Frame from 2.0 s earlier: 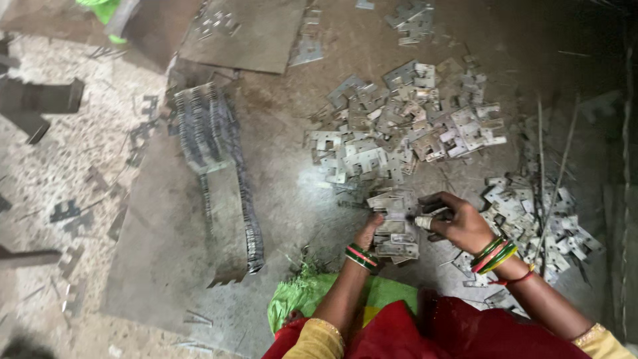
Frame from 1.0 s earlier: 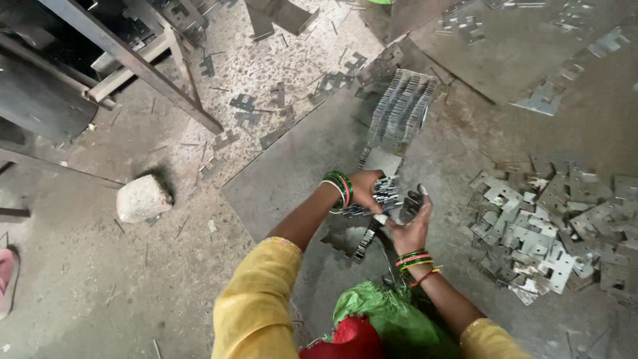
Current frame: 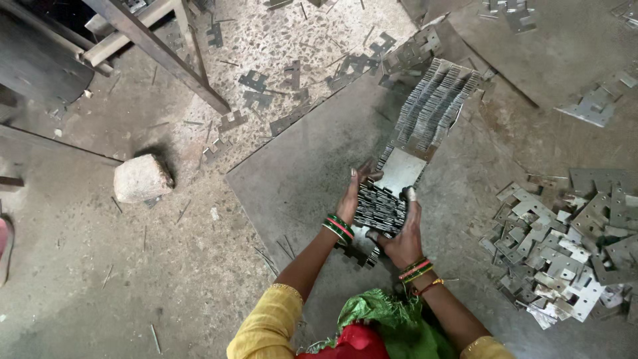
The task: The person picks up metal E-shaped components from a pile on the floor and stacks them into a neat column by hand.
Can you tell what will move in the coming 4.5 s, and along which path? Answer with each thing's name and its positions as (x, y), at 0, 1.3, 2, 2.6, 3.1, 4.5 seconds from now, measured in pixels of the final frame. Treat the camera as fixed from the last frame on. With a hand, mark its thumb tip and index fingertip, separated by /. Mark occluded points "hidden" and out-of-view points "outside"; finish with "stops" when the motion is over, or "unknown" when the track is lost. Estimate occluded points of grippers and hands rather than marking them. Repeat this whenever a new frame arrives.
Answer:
thick stack of metal E-plates: (381, 207) (400, 163) (432, 146) stops
left hand: (352, 170)/(369, 160) (300, 146)/(341, 129) (395, 175)/(388, 102) (505, 199)/(502, 113) (570, 245)/(573, 140) (580, 281)/(623, 167)
right hand: (373, 233)/(410, 190) (395, 191)/(438, 149) (434, 207)/(468, 178) (499, 221)/(539, 200) (556, 236)/(555, 236) (590, 242)/(572, 246)

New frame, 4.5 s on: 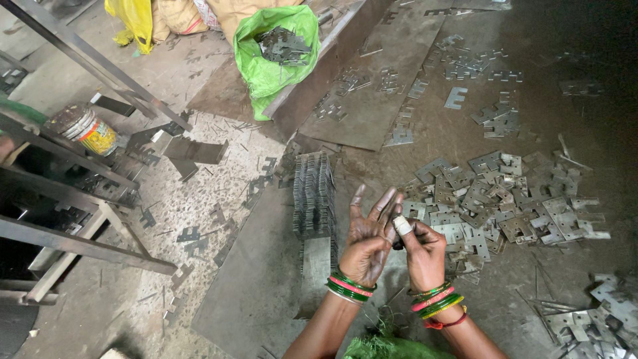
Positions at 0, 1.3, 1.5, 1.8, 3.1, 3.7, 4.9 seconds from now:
single metal E-plate: hidden hidden hidden hidden (501, 253) (509, 256) (530, 267)
left hand: (388, 246)/(364, 182) (394, 234)/(361, 183) (388, 236)/(354, 188) (402, 266)/(425, 227) (481, 242)/(480, 244) (497, 234)/(494, 239) (482, 201)/(509, 180)
right hand: (401, 225)/(397, 233) (408, 230)/(399, 235) (426, 205)/(419, 206) (529, 197)/(529, 171) (572, 268)/(574, 264) (535, 276)/(529, 258) (563, 307)/(557, 287)

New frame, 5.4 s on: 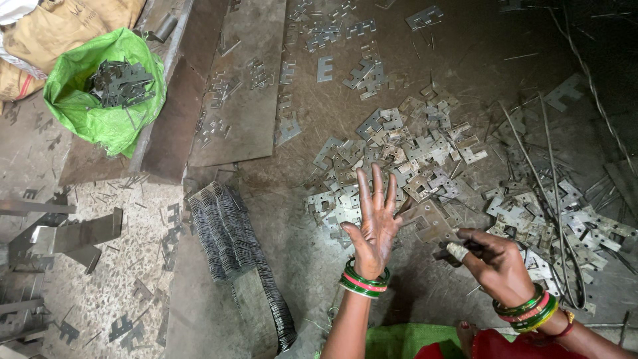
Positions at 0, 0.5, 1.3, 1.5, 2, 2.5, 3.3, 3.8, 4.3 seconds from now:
single metal E-plate: (428, 221) (429, 226) (429, 226) (434, 221) (434, 220) (436, 220) (408, 247) (398, 266) hidden
left hand: (341, 229)/(359, 170) (335, 225)/(355, 169) (349, 217)/(347, 166) (393, 223)/(349, 166) (388, 225)/(355, 176) (391, 225)/(361, 177) (373, 233)/(385, 218) (381, 244)/(383, 231) (381, 242)/(383, 235)
right hand: (467, 257)/(458, 235) (462, 260)/(455, 237) (466, 261)/(459, 238) (468, 256)/(460, 237) (468, 254)/(463, 236) (469, 255)/(464, 233) (447, 241)/(443, 227) (448, 194)/(450, 182) (429, 226)/(419, 213)

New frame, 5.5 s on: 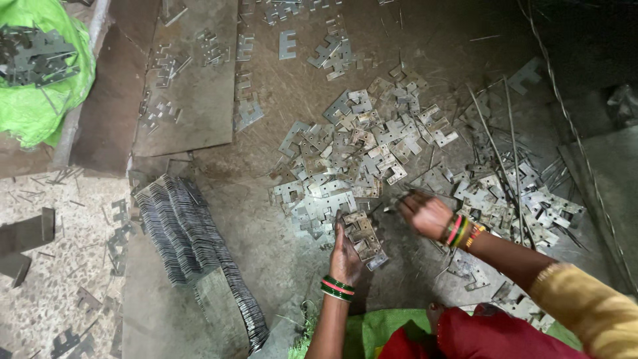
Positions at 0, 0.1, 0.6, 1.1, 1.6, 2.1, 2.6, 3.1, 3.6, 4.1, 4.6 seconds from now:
small stack of metal E-plates: (364, 239) (366, 244) (373, 238) (370, 229) (362, 223) (358, 229) (361, 227) (362, 226) (361, 226) (365, 229) (367, 243)
left hand: (336, 225)/(344, 212) (335, 224)/(347, 215) (339, 219)/(362, 206) (338, 208)/(367, 206) (335, 205)/(357, 202) (319, 211)/(350, 203) (318, 211)/(357, 196) (338, 209)/(356, 199) (342, 208)/(359, 202) (350, 203)/(362, 205) (351, 219)/(362, 218)
right hand: (412, 215)/(399, 203) (413, 214)/(393, 204) (449, 177)/(437, 175) (418, 147)/(406, 136) (397, 144)/(390, 138) (420, 146)/(405, 136) (424, 154)/(417, 151) (385, 165)/(393, 145) (424, 144)/(431, 133) (426, 175)/(411, 166) (422, 171)/(405, 154)

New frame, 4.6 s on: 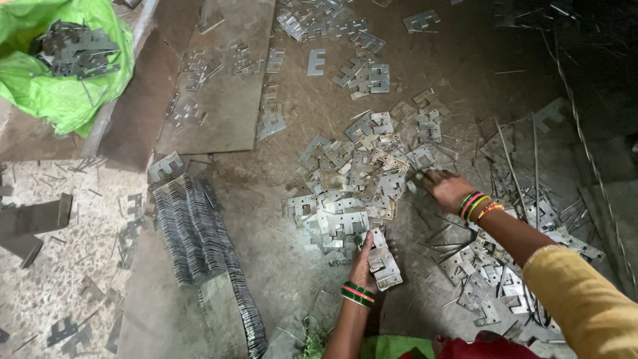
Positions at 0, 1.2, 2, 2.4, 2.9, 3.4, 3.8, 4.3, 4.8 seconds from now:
small stack of metal E-plates: (383, 260) (372, 268) (380, 274) (380, 277) (382, 276) (379, 277) (376, 280) (373, 273) (370, 274)
left hand: (369, 235)/(379, 235) (355, 246)/(369, 243) (363, 250)/(380, 253) (365, 251)/(381, 253) (387, 263)/(390, 259) (379, 257)/(379, 253) (365, 253)/(374, 253) (346, 248)/(371, 250) (348, 254)/(367, 250)
right hand: (440, 194)/(424, 177) (411, 221)/(410, 195) (426, 232)/(403, 221) (417, 246)/(402, 241) (436, 209)/(446, 183) (443, 205)/(443, 196) (422, 222)/(409, 217) (415, 254)/(421, 236) (420, 257)/(425, 247)

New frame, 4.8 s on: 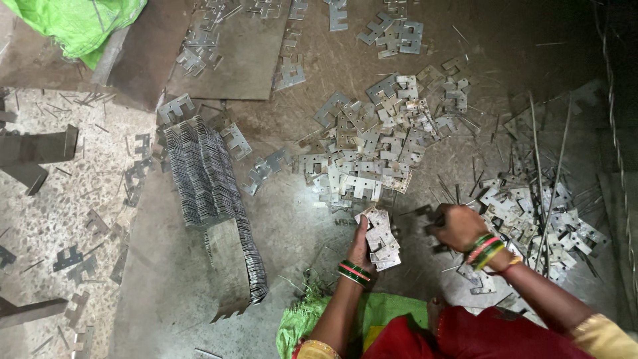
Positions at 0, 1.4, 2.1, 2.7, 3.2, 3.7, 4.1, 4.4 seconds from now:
small stack of metal E-plates: (381, 239) (367, 241) (372, 240) (373, 244) (368, 237) (371, 236) (356, 239) (359, 238)
left hand: (361, 217)/(380, 216) (355, 226)/(363, 222) (352, 223)/(366, 218) (354, 224)/(369, 221) (363, 225)/(368, 222) (365, 224)/(374, 221) (346, 225)/(355, 223) (342, 224)/(356, 222)
right hand: (434, 229)/(440, 220) (427, 179)/(400, 162) (429, 197)/(407, 180) (416, 207)/(403, 189) (438, 201)/(434, 193) (408, 213)/(407, 190) (397, 216)/(409, 193) (388, 217)/(392, 205)

